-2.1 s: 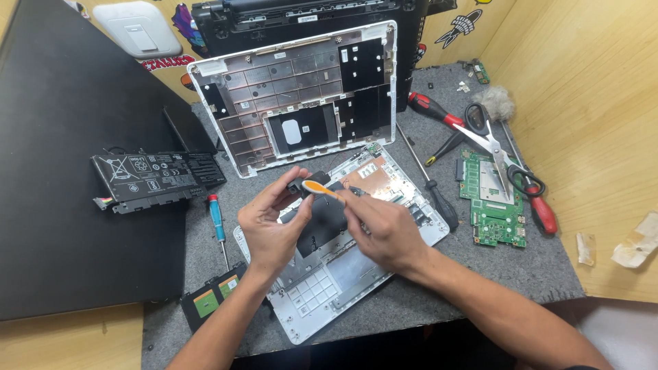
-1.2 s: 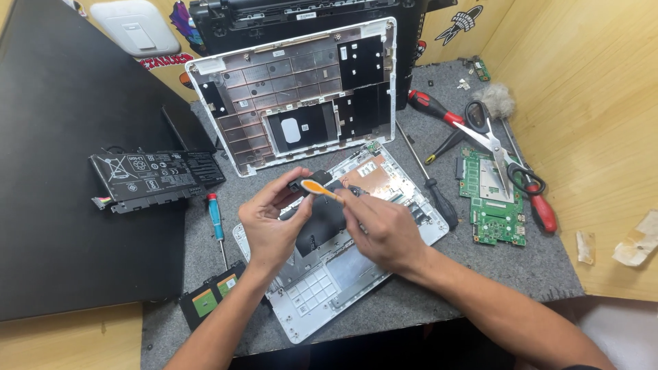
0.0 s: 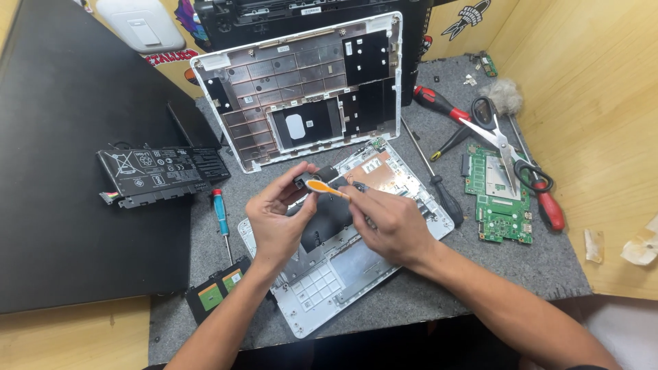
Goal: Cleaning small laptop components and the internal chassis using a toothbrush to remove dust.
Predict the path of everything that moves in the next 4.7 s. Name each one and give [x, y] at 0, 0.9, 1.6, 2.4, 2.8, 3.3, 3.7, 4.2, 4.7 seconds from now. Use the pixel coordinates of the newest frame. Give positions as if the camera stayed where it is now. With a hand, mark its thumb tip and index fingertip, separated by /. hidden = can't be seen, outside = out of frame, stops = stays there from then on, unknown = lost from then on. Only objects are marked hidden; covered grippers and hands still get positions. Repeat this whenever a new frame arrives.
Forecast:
orange and white toothbrush: [339, 194] [345, 188] [343, 188] [339, 190] [345, 183] [344, 179] [342, 190] [340, 182] [343, 180]
right hand: [351, 204]/[341, 191] [357, 197]/[348, 187] [353, 199]/[344, 192] [350, 204]/[335, 191] [358, 198]/[348, 184] [355, 190]/[344, 180] [355, 201]/[342, 187] [352, 196]/[339, 183] [352, 196]/[340, 183]

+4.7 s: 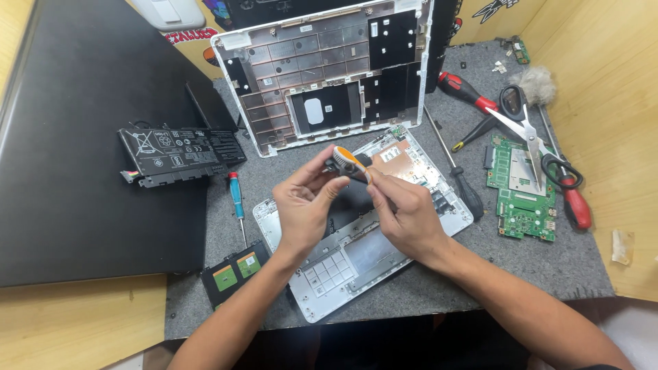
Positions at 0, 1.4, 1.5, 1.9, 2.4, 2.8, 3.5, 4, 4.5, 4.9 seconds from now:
small black laptop speaker module: [343, 168] [324, 161] [332, 165] [319, 153] [331, 163] [335, 169] [342, 168] [344, 171] [344, 172] [326, 159]
left hand: [353, 181]/[333, 145] [334, 172]/[311, 141] [343, 177]/[321, 147] [327, 166]/[304, 137] [341, 175]/[320, 144] [343, 183]/[325, 151] [346, 179]/[328, 146] [347, 183]/[329, 149] [348, 186]/[330, 152] [333, 170]/[315, 135]

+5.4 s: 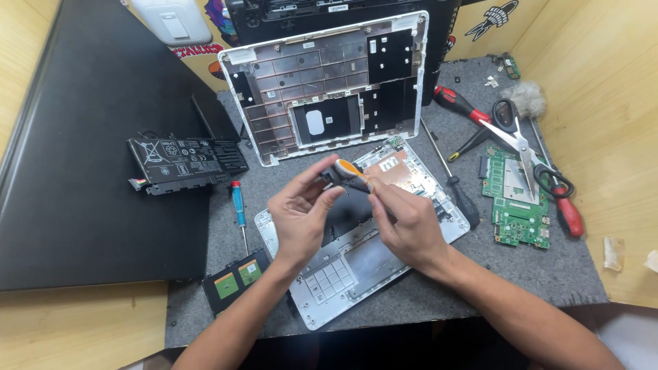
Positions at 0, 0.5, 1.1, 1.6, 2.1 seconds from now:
orange and white toothbrush: [363, 177] [365, 175] [364, 184] [376, 164] [446, 126]
small black laptop speaker module: [341, 178] [344, 179] [328, 172] [339, 168] [347, 173]
left hand: [347, 188]/[331, 155] [348, 190]/[332, 158] [310, 171]/[308, 178] [339, 187]/[330, 164] [335, 188]/[332, 171]
right hand: [372, 193]/[362, 185] [372, 191]/[364, 186] [373, 196]/[364, 197] [383, 178]/[378, 173] [449, 138]/[441, 131]

